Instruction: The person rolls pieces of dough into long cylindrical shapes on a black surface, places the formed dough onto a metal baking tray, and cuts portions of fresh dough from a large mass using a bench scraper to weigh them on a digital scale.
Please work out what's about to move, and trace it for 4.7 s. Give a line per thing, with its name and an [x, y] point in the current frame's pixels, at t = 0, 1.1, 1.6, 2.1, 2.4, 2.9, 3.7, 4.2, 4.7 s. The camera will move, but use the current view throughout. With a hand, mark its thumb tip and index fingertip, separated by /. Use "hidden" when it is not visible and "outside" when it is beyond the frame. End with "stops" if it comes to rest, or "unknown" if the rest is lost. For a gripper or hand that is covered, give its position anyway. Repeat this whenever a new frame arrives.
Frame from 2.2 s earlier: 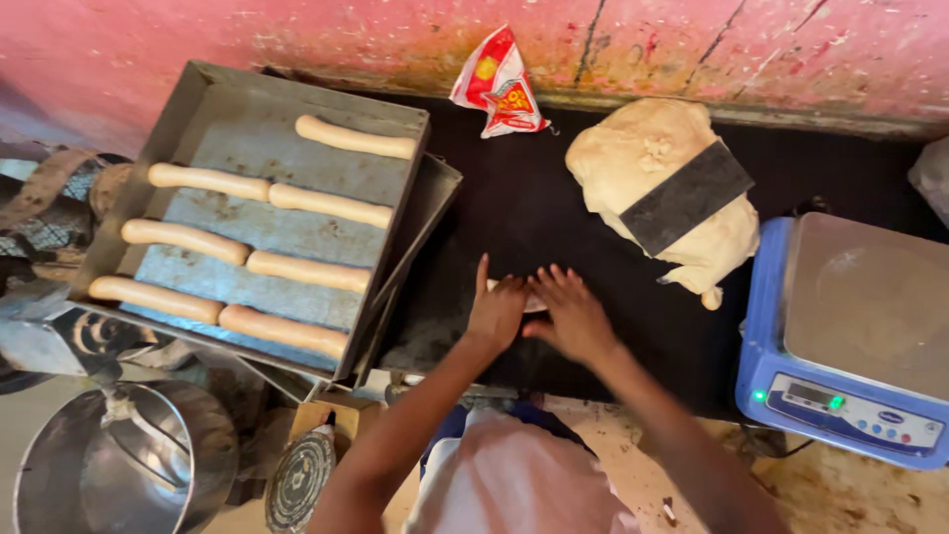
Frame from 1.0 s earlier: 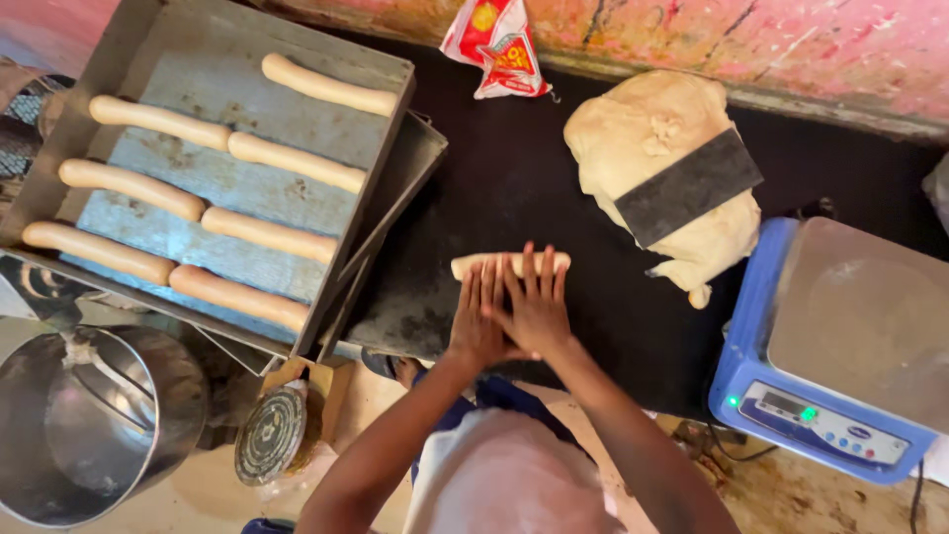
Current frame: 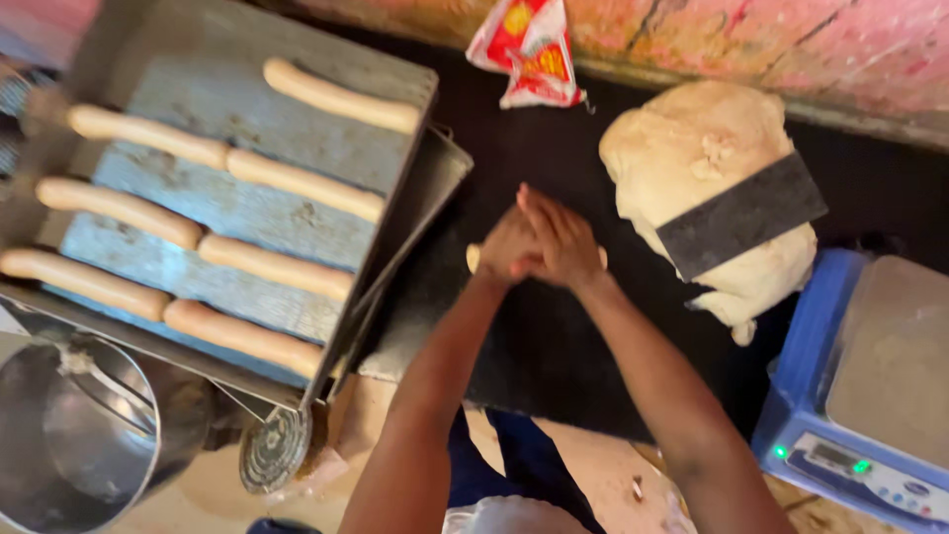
rolled dough log: [537, 258] [533, 297] [550, 358] [558, 292] [545, 330] [540, 273] [534, 286] [529, 270] [534, 310]
left hand: [553, 246]/[559, 221] [495, 308]/[464, 285] [520, 351]/[499, 317] [588, 278]/[546, 215] [541, 425]/[528, 327] [573, 279]/[530, 209] [550, 342]/[528, 255] [555, 290]/[509, 222] [564, 393]/[526, 310]
right hand: [510, 274]/[525, 201] [577, 308]/[595, 287] [586, 362]/[622, 328] [560, 270]/[584, 227] [531, 380]/[541, 337] [553, 256]/[556, 217] [541, 298]/[540, 256] [537, 253]/[538, 213] [530, 344]/[533, 302]

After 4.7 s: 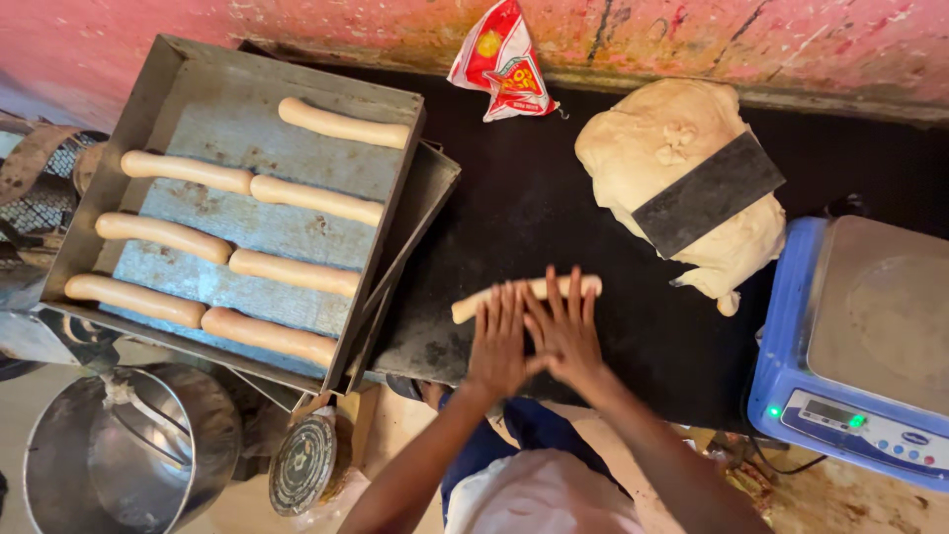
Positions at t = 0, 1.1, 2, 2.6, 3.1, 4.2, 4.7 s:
rolled dough log: [526, 292] [516, 299] [538, 297] [233, 65] [261, 88] [72, 389] [72, 389]
metal baking tray with dough logs: [242, 212] [242, 212] [242, 212] [242, 212] [242, 212] [232, 183] [108, 305]
left hand: [560, 365]/[519, 292] [510, 369]/[491, 317] [484, 320]/[472, 303] [106, 41]/outside outside [167, 282]/[148, 272] [34, 465]/[8, 459]
right hand: [526, 324]/[525, 285] [544, 344]/[537, 307] [552, 318]/[539, 291] [197, 81]/[184, 50] [251, 110]/[244, 71] [345, 174]/[358, 152] [226, 262]/[231, 216]

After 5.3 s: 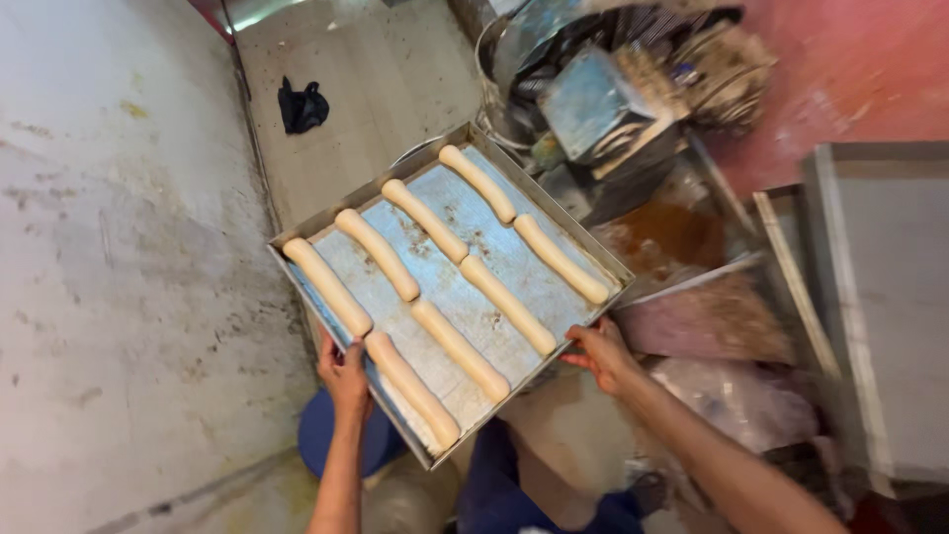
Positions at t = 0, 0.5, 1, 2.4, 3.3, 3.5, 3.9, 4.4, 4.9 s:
metal baking tray with dough logs: [449, 289] [479, 252] [471, 277] stops
left hand: [359, 339]/[338, 317] [399, 307]/[372, 278] [454, 384]/[425, 356] outside outside outside outside outside outside
right hand: [570, 331]/[575, 317] [573, 309]/[595, 288] [555, 384]/[570, 373] outside outside outside outside outside outside

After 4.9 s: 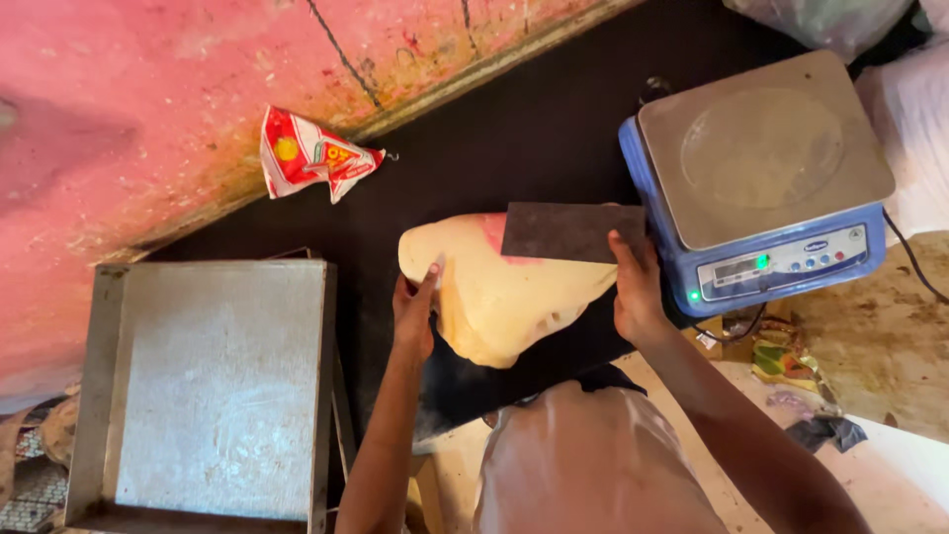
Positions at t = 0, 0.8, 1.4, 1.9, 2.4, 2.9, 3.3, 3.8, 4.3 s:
black bench scraper: [572, 233] [511, 138] [578, 121] [386, 206] [407, 195] [441, 204] [465, 175] stops
large dough mass: [512, 282] [466, 171] [499, 135] [488, 149] stops
small dough portion: hidden hidden hidden hidden [450, 277] [439, 277] [489, 279] [691, 168] [691, 168]
left hand: [433, 269]/[424, 268] [410, 237]/[422, 215] [448, 184]/[416, 162] [443, 256]/[400, 246] [449, 308]/[404, 292] [451, 298]/[400, 270] [509, 306]/[453, 242] [457, 286]/[416, 255] [437, 304]/[416, 259]
right hand: [616, 239]/[624, 222] [541, 74]/[514, 81] [572, 107]/[572, 88] [400, 215]/[395, 201] [395, 193]/[400, 166] [423, 186]/[437, 144] [484, 303]/[488, 254] [824, 166]/[826, 140] [449, 293]/[444, 273]

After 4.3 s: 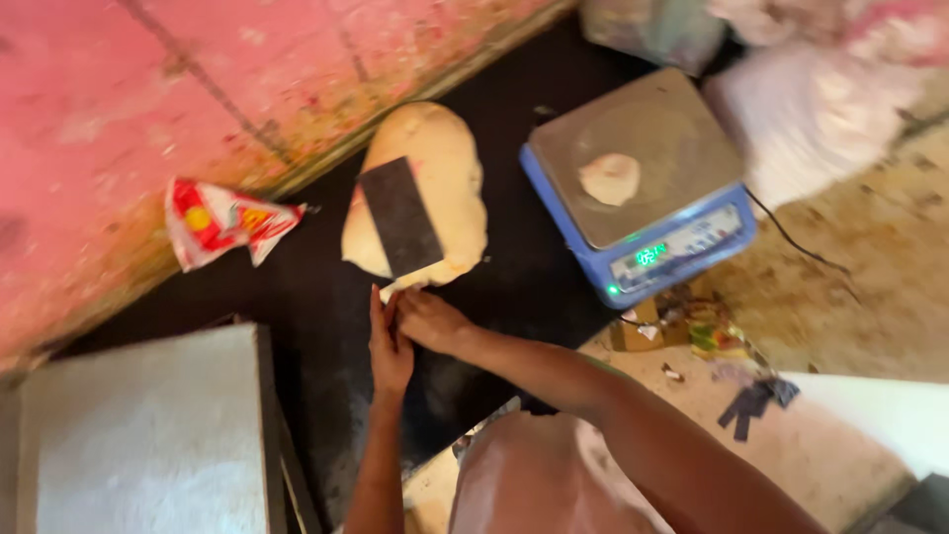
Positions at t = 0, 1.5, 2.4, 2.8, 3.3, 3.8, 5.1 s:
black bench scraper: [400, 217] [400, 217] [415, 203] [334, 257] [334, 271] [422, 225] [406, 197]
small dough portion: [609, 178] [622, 178] [355, 365] [345, 376] stops
small dough portion: hidden hidden hidden hidden hidden [440, 280] [630, 160]
left hand: [398, 335]/[371, 294] [420, 339]/[399, 323] [380, 368]/[340, 359] [417, 375]/[389, 352] [413, 362]/[385, 343] [441, 293]/[411, 278] [464, 321]/[438, 290]
right hand: [409, 322]/[401, 304] [642, 162]/[664, 137] [402, 205]/[432, 134] [358, 265]/[349, 248] [349, 270]/[353, 263] [435, 229]/[436, 191] [552, 237]/[551, 220]

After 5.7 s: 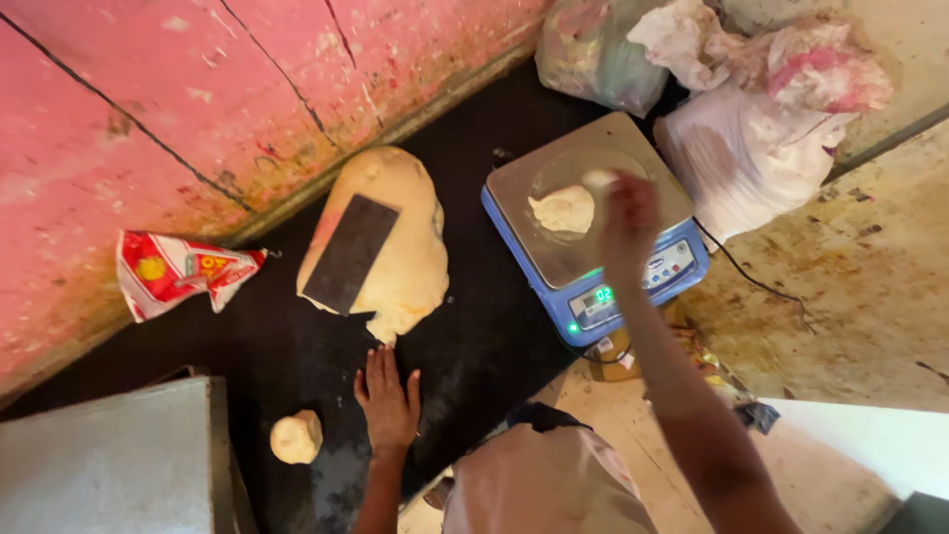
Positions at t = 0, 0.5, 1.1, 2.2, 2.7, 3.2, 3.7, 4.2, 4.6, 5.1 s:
small dough portion: [564, 209] [564, 209] [564, 209] [564, 209] [564, 209] [564, 209] [564, 209] [557, 198] [386, 335] [304, 320]
tiny dough scrap: [598, 179] [432, 319] [509, 367] hidden hidden hidden hidden hidden hidden hidden
left hand: [415, 372]/[386, 347] [434, 335]/[425, 314] [368, 290]/[367, 286] [432, 346]/[410, 310] [442, 353]/[420, 319] [441, 361]/[410, 331] [437, 360]/[408, 331] [428, 380]/[399, 353] [383, 340]/[378, 315] [308, 303]/[293, 312]
right hand: [615, 187]/[613, 173] [440, 320]/[434, 310] [513, 356]/[498, 349] [440, 309]/[431, 299] [527, 305]/[526, 290] [614, 101]/[612, 95] [581, 156]/[580, 145] [555, 193]/[556, 186] [424, 295]/[396, 311] [393, 209]/[397, 200]

